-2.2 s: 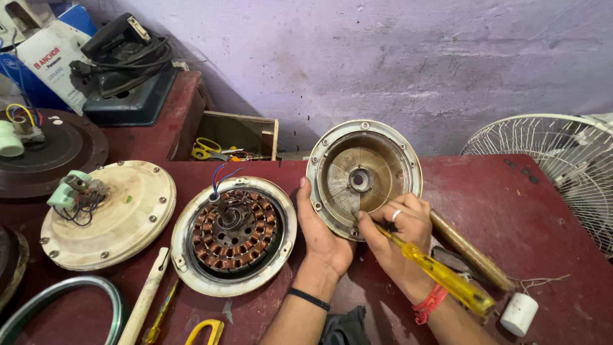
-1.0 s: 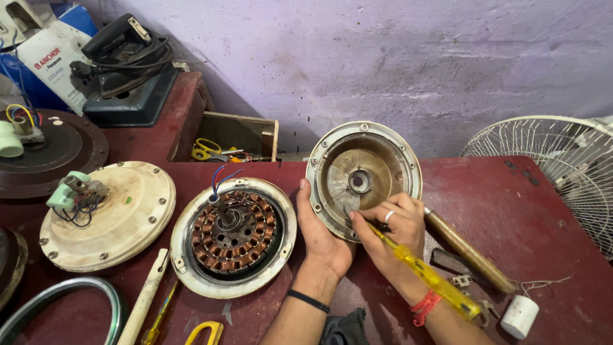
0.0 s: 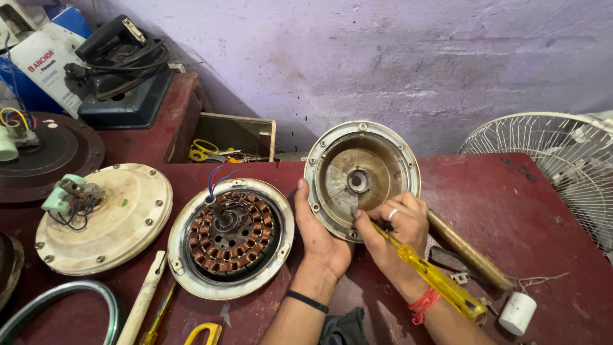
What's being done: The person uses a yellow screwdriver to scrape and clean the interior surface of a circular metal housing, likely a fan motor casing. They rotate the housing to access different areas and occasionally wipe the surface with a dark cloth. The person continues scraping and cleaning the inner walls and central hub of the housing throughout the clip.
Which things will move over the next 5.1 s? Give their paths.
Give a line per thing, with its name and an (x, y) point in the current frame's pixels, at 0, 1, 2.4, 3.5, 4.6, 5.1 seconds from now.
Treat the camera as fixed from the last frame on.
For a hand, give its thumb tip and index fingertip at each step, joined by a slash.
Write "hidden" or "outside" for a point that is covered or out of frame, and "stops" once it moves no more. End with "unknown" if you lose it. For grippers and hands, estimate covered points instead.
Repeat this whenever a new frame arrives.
large yellow screwdriver: (426, 269) (413, 267) (379, 311) (369, 313) stops
dark grey cloth: (343, 330) (343, 330) (343, 330) (387, 291) (352, 255) (351, 262)
right hand: (356, 212)/(365, 220) (347, 214)/(355, 214) (442, 288)/(422, 288) (390, 234)/(385, 223) (358, 215)/(353, 197) (361, 217)/(353, 201)

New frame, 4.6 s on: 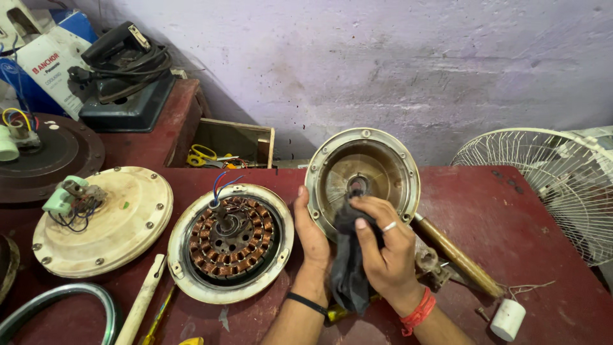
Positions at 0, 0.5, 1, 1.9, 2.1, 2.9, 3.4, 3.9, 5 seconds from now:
large yellow screwdriver: (343, 310) (343, 310) (343, 310) (343, 310) (343, 310) (343, 310) (391, 292) (440, 272) (553, 153)
dark grey cloth: (351, 259) (349, 266) (353, 268) (351, 274) (364, 307) (350, 329) stops
small metal bracket: (430, 265) (430, 265) (430, 265) (430, 265) (440, 274) (473, 306) (471, 315) (467, 300) (467, 300)
left hand: (300, 188)/(334, 178) (304, 189)/(330, 179) (307, 191)/(333, 182) (305, 184)/(337, 176) (301, 183)/(342, 169) (294, 187)/(335, 176) (281, 186)/(333, 168) (285, 186)/(330, 170) (287, 188)/(329, 170)
right hand: (357, 220)/(352, 203) (359, 222)/(351, 207) (365, 219)/(358, 201) (358, 230)/(359, 214) (360, 273)/(346, 263) (452, 291)/(429, 269) (447, 307)/(425, 271) (449, 282)/(432, 275) (496, 179)/(487, 173)

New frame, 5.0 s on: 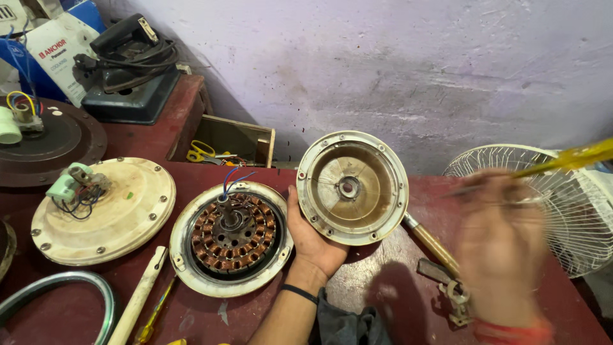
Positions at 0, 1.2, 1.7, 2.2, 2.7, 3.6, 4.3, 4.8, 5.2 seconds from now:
round metal fan motor housing: (352, 188) (351, 176) (352, 177) (353, 176) (350, 176) (353, 178) (352, 177) stops
large yellow screwdriver: (551, 166) (417, 261) (429, 259) (411, 267) (386, 272) (405, 263) (401, 269) (391, 273) (395, 274)
left hand: (292, 188)/(333, 174) (301, 185)/(325, 174) (301, 186)/(323, 176) (304, 186)/(323, 177) (299, 186)/(323, 176) (301, 187)/(326, 177) (302, 186)/(324, 176) stops
right hand: (492, 190)/(484, 184) (361, 220)/(362, 214) (365, 219)/(366, 222) (362, 219)/(360, 225) (355, 222)/(356, 223) (351, 220)/(346, 229) (353, 221)/(348, 225) (359, 218)/(355, 224) (358, 220)/(353, 228)

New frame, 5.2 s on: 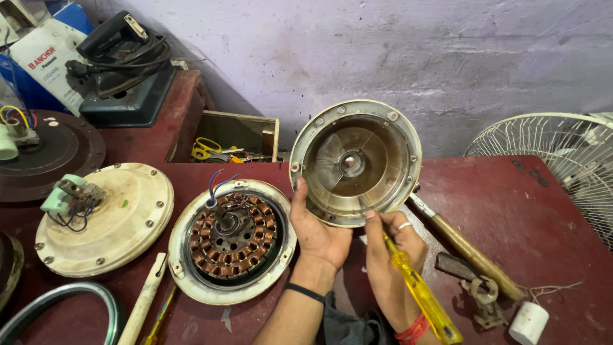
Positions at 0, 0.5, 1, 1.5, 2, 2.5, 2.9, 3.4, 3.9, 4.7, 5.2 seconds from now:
large yellow screwdriver: (410, 276) (419, 276) (391, 281) (387, 280) (387, 279) (389, 275) (377, 276) (385, 275) (384, 277) (417, 264) (403, 283)
right hand: (367, 215)/(362, 224) (374, 214)/(370, 221) (355, 222)/(353, 227) (355, 219)/(352, 223) (360, 221)/(358, 228) (362, 218)/(358, 225) (345, 222)/(344, 220) (351, 219)/(349, 219) (350, 220)/(348, 220) (359, 213)/(355, 225) (361, 217)/(356, 225)

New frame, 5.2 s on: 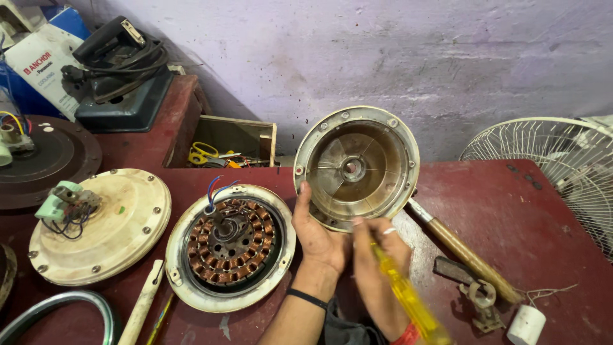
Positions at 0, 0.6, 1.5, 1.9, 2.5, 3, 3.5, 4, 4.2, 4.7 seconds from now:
round metal fan motor housing: (356, 169) (351, 169) (346, 157) (347, 156) (345, 157) stops
large yellow screwdriver: (400, 286) (406, 272) (408, 266) (423, 263) (409, 265) (401, 271) (399, 265) (394, 267) (386, 268) (396, 265)
left hand: (302, 185)/(326, 173) (304, 185)/(323, 171) (341, 206)/(339, 198) (340, 207)/(337, 200) (340, 205)/(336, 204) (340, 205)/(336, 201) (340, 207)/(335, 203) (335, 207)/(332, 205) (336, 212)/(332, 212) (338, 211)/(329, 213)
right hand: (357, 220)/(353, 229) (365, 217)/(362, 226) (370, 209)/(376, 204) (374, 208)/(374, 208) (363, 213)/(364, 213) (364, 210)/(368, 212) (368, 208)/(371, 209) (361, 211)/(362, 214) (348, 215)/(352, 213) (355, 210)/(356, 215)

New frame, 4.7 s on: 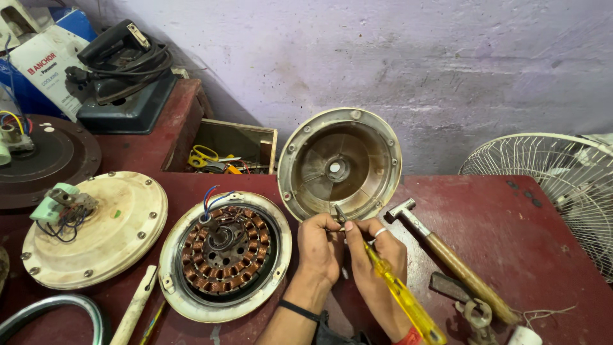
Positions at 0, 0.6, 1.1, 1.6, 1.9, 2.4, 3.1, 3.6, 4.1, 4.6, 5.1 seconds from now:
large yellow screwdriver: (392, 281) (400, 278) (402, 278) (404, 276) (417, 277) (420, 278) (391, 288) (395, 285) (391, 287) (414, 278) (426, 271)
right hand: (351, 222)/(352, 227) (363, 220)/(360, 227) (358, 222)/(356, 230) (362, 220)/(364, 221) (371, 215)/(372, 219) (373, 216)/(372, 222) (350, 227)/(350, 227) (351, 227)/(351, 229) (348, 225)/(348, 227) (362, 222)/(357, 230) (374, 215)/(369, 231)

